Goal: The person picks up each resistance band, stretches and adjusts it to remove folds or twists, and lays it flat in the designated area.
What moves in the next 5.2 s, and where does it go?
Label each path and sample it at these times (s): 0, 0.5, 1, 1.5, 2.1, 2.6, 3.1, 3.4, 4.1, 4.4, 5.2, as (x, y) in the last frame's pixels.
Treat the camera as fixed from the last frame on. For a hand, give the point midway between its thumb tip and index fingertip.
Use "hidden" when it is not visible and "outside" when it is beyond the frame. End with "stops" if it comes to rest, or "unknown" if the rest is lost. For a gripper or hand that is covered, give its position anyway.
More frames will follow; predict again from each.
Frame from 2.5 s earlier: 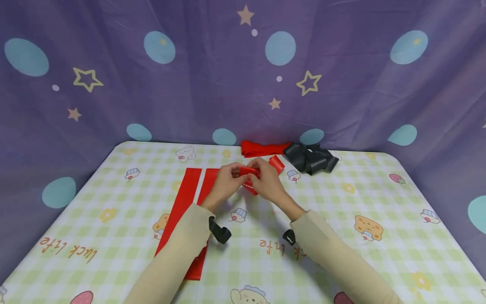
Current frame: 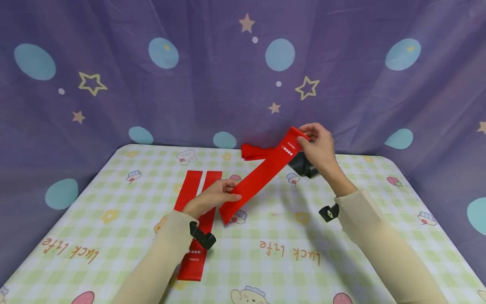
red resistance band: (262, 176) (266, 181) (264, 187) (260, 203) (258, 209) (251, 212) (246, 218) (244, 219) (232, 221) stops
left hand: (235, 191) (225, 193) (210, 183) (207, 179) (211, 174) (214, 171) (222, 173) stops
right hand: (294, 133) (307, 147) (306, 173) (300, 204) (293, 232) (279, 250) (265, 264) (254, 268) (234, 274) (227, 279) (230, 282)

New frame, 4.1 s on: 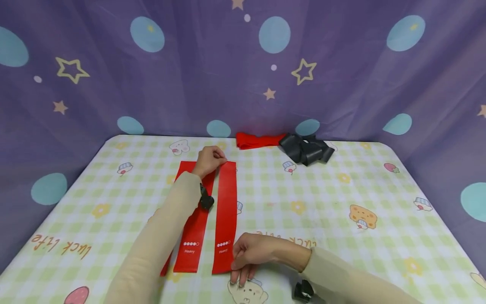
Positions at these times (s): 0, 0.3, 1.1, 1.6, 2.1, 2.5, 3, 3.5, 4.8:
left hand: (220, 160) (217, 161) (218, 162) (218, 162) (221, 160) (227, 160) (231, 157) (234, 155) (230, 154)
right hand: (229, 268) (222, 273) (225, 276) (224, 274) (233, 250) (241, 209) (247, 169) (250, 146) (233, 150)

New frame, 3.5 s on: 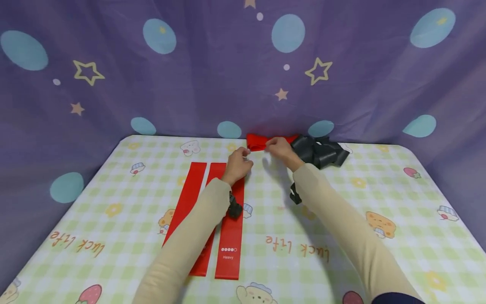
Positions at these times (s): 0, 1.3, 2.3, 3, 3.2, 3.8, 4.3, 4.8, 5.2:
red resistance band: (264, 142) (264, 142) (268, 149) (266, 153) (266, 154) (262, 152) (263, 156) (262, 163) (259, 165)
left hand: (245, 157) (240, 155) (237, 150) (234, 143) (232, 144) (234, 156) (243, 167) (242, 177) (237, 180)
right hand: (261, 147) (244, 152) (241, 156) (237, 158) (242, 154) (260, 151) (258, 152) (270, 151) (268, 146)

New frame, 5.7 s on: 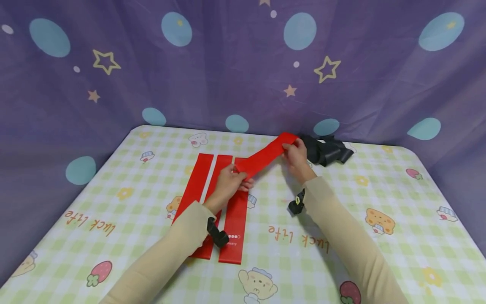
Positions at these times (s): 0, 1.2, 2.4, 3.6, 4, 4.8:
red resistance band: (266, 156) (264, 162) stops
left hand: (240, 173) (224, 179) (210, 173) (210, 169) stops
right hand: (280, 141) (291, 138) (302, 147) (305, 152) (307, 152) (307, 158)

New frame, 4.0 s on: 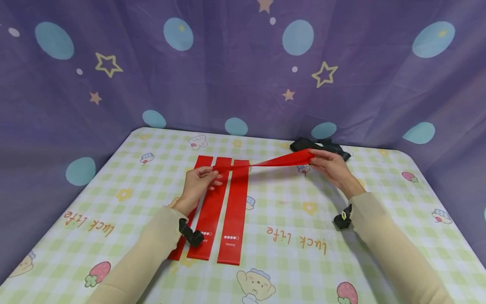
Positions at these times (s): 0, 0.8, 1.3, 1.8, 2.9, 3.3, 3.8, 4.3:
red resistance band: (263, 164) (263, 166) (264, 173) (264, 182) (266, 194) (264, 202) (261, 208) (260, 210)
left hand: (210, 169) (210, 168) (211, 157) (216, 151) (246, 146) (253, 152) (257, 158) (255, 159)
right hand: (305, 155) (305, 161) (303, 179) (302, 195) (278, 237) (268, 246) (254, 253) (255, 259)

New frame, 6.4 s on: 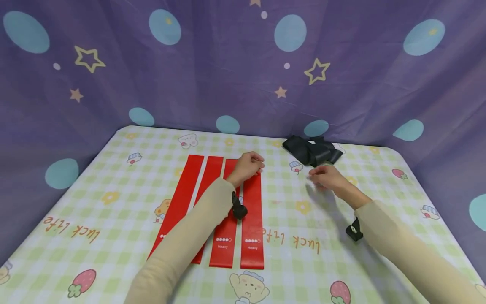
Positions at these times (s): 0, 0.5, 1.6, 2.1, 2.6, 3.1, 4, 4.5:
black resistance band: (308, 152) (308, 152) (300, 162) (295, 165) (294, 168) (296, 170) (299, 168) (301, 157)
left hand: (258, 162) (263, 169) (271, 172) (274, 174) (278, 172) (282, 183) (295, 153) (302, 129)
right hand: (304, 176) (320, 157) (304, 163) (300, 167) (296, 176) (296, 181) (291, 168) (290, 160)

